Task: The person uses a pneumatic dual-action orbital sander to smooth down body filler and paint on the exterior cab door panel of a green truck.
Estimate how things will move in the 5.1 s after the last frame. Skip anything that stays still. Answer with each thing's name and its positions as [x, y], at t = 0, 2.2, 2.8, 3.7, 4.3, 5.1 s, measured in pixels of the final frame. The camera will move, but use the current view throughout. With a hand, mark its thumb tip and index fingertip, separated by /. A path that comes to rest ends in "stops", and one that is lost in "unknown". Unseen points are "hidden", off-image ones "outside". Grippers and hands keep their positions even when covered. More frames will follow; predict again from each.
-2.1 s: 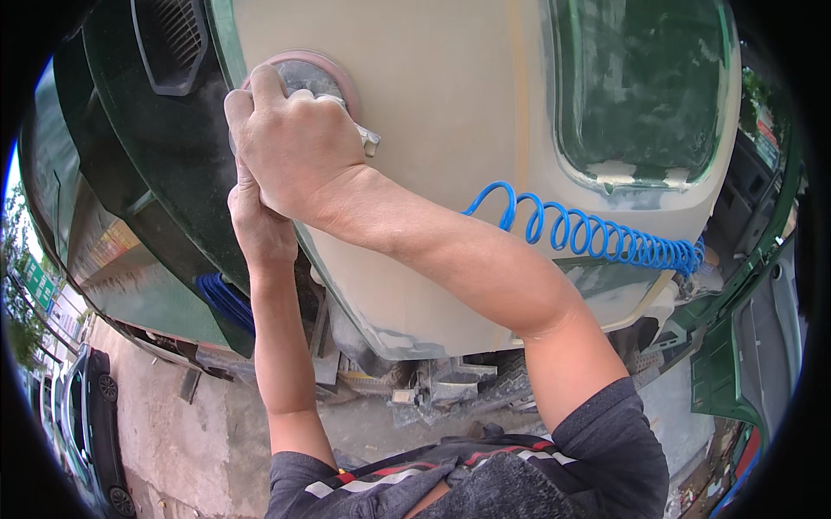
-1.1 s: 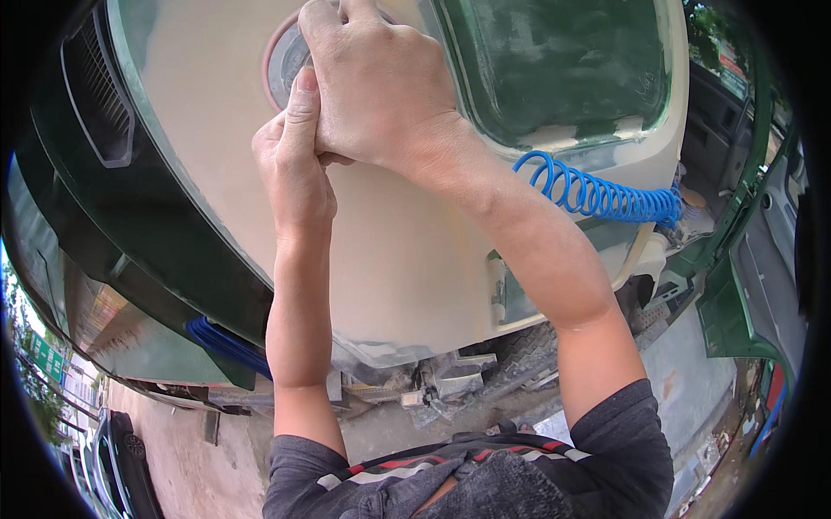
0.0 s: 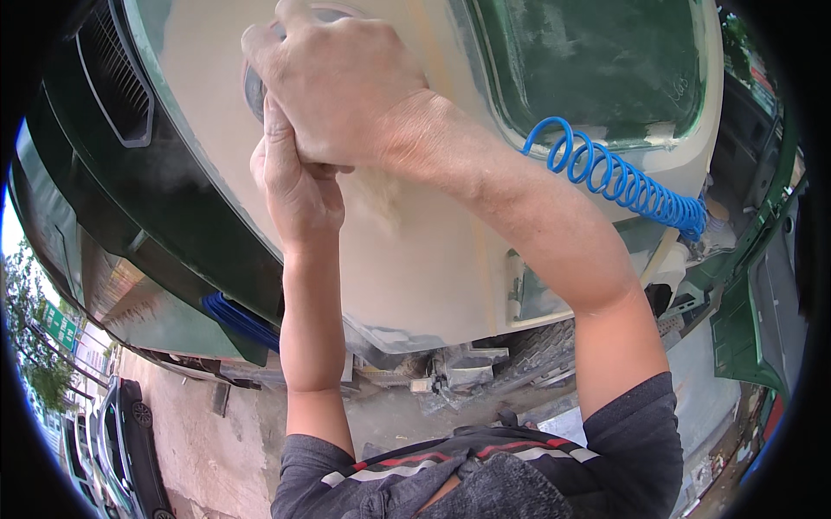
pneumatic orbital sander with pink pad and blue air hose: [299, 71] hidden [415, 195] [395, 147] [407, 198] [418, 248]
left hand: [266, 111]/[296, 78] outside [440, 243]/[443, 253] [396, 180]/[404, 207] outside [429, 295]/[431, 286]

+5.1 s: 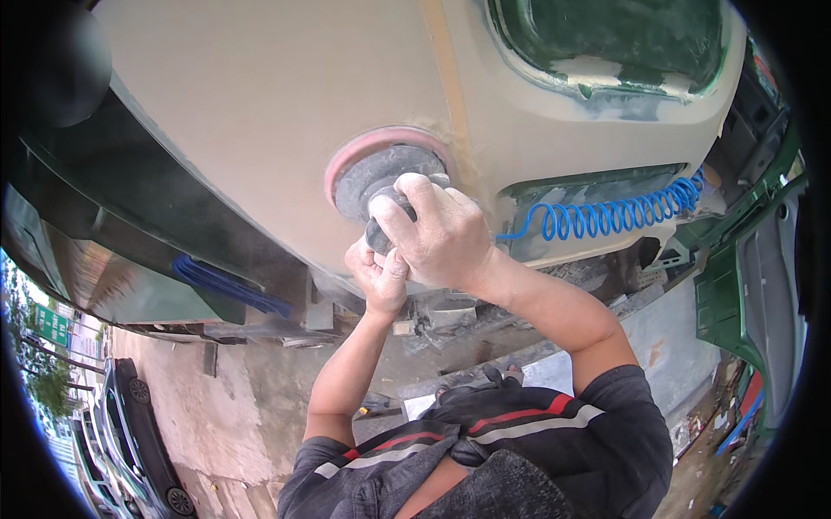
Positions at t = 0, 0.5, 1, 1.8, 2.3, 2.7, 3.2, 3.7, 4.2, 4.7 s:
pneumatic orbital sander with pink pad and blue air hose: [387, 192] [324, 96] [338, 96] [361, 96] [363, 116] [364, 131] [366, 149] [412, 205] [425, 237] [414, 216]
left hand: [402, 247]/[404, 234] [347, 133]/[354, 173] outside [407, 137]/[386, 184] unknown
right hand: [393, 233]/[385, 207] [342, 134]/[329, 84] outside [384, 134]/[364, 80] unknown

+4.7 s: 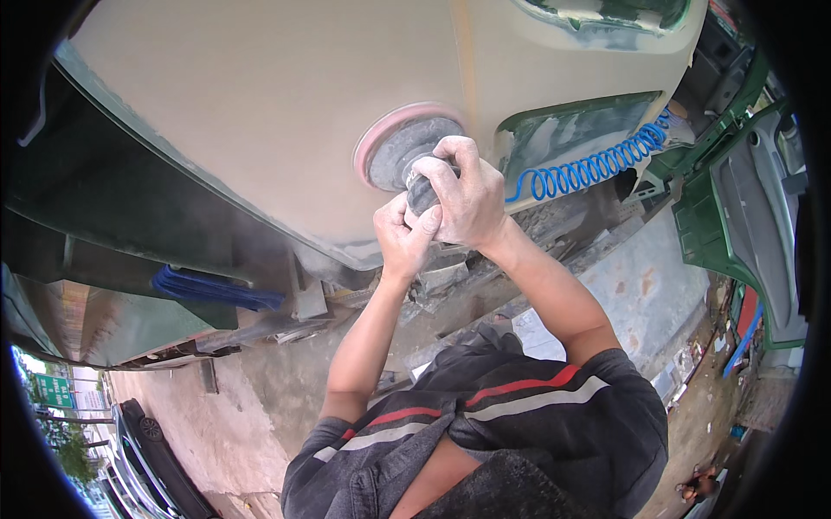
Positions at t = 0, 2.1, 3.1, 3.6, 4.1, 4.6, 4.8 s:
pneumatic orbital sander with pink pad and blue air hose: [415, 162] hidden [387, 134] [409, 201] [324, 64] outside hidden

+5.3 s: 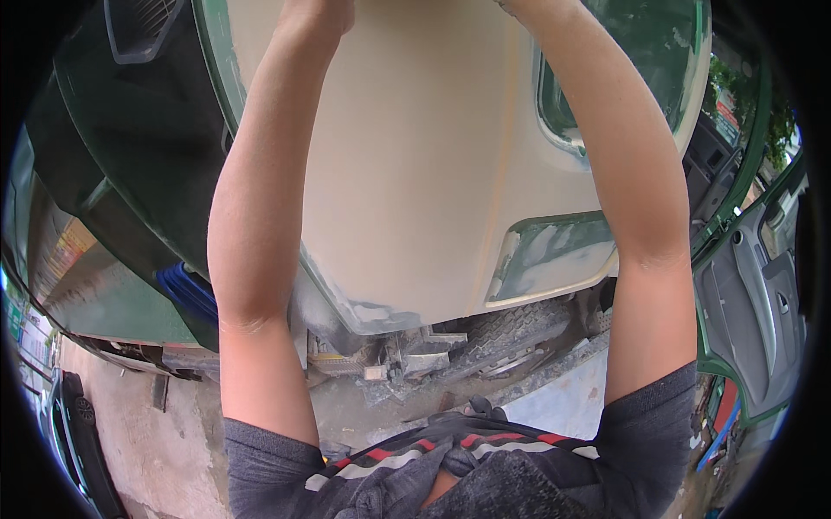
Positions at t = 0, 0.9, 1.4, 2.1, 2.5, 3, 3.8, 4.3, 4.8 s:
pneumatic orbital sander with pink pad and blue air hose: [362, 33] [391, 145] [389, 130] [387, 109] [403, 87] [321, 161] [364, 190] [384, 170] [366, 275]
left hand: outside [397, 186]/[388, 212] outside [322, 159]/[323, 116] [346, 114]/[346, 92] [277, 218]/[292, 192] [371, 222]/[359, 188] [405, 199]/[389, 165] [374, 305]/[363, 281]
right hand: outside [391, 178]/[392, 150] outside [332, 157]/[351, 125] [346, 123]/[362, 91] [290, 205]/[293, 178] [369, 212]/[364, 186] [382, 187]/[390, 149] [364, 302]/[359, 280]

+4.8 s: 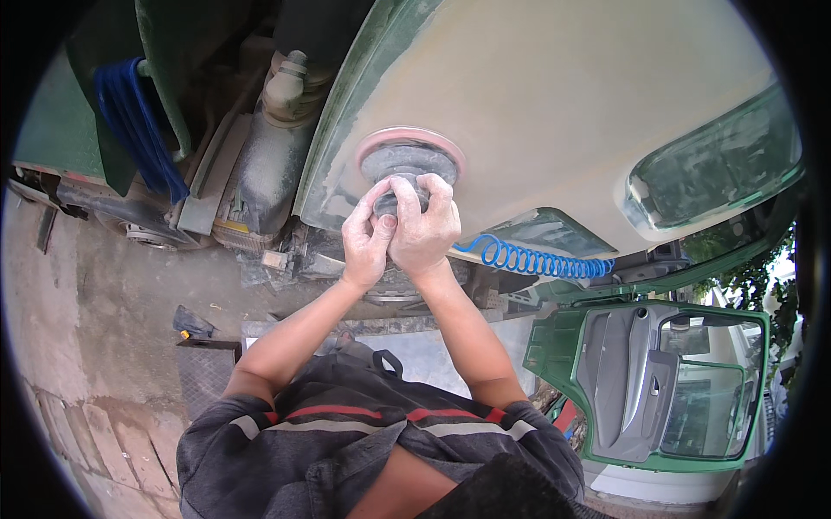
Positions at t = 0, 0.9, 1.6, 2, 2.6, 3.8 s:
pneumatic orbital sander with pink pad and blue air hose: [408, 175] [429, 166] [409, 170] [521, 124] [382, 200] [379, 224]
left hand: [398, 212]/[391, 178] [427, 206]/[420, 169] [404, 206]/[396, 170] [528, 163]/[522, 113] [364, 227]/[358, 198] [363, 250]/[353, 220]
right hand: [392, 203]/[401, 178] [409, 188]/[424, 162] [389, 196]/[400, 169] [490, 139]/[534, 115] [361, 225]/[364, 205] [365, 244]/[372, 232]

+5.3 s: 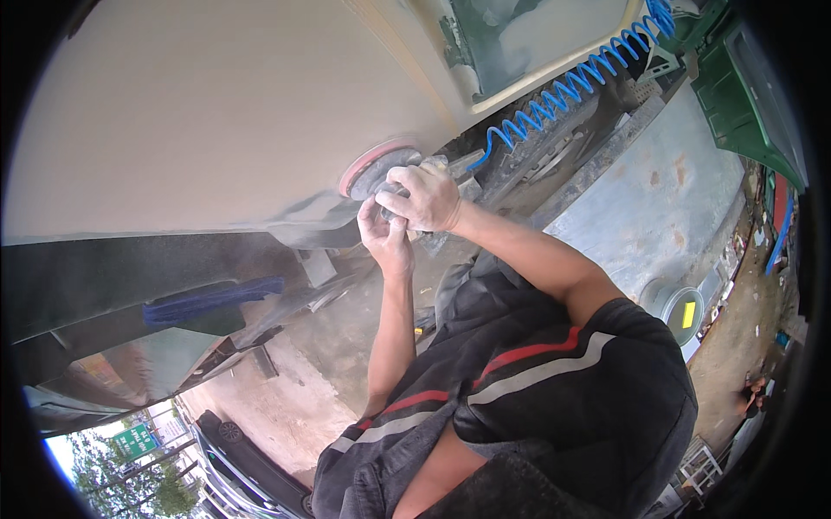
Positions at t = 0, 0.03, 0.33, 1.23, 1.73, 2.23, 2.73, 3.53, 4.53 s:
pneumatic orbital sander with pink pad and blue air hose: [387, 179] [389, 179] [388, 176] [404, 174] [408, 173] [414, 174] [394, 160] [378, 154] [196, 81]
left hand: [400, 215]/[377, 197] [402, 215]/[380, 200] [399, 211]/[376, 207] [411, 200]/[390, 198] [415, 198]/[395, 195] [421, 202]/[403, 199] [405, 196]/[382, 194] [397, 201]/[366, 196] [214, 146]/[197, 152]
right hand: [390, 207]/[383, 197] [392, 209]/[386, 197] [389, 205]/[389, 190] [397, 195]/[414, 173] [400, 195]/[417, 173] [407, 197]/[422, 176] [391, 192]/[405, 166] [367, 193]/[378, 161] [201, 144]/[188, 99]

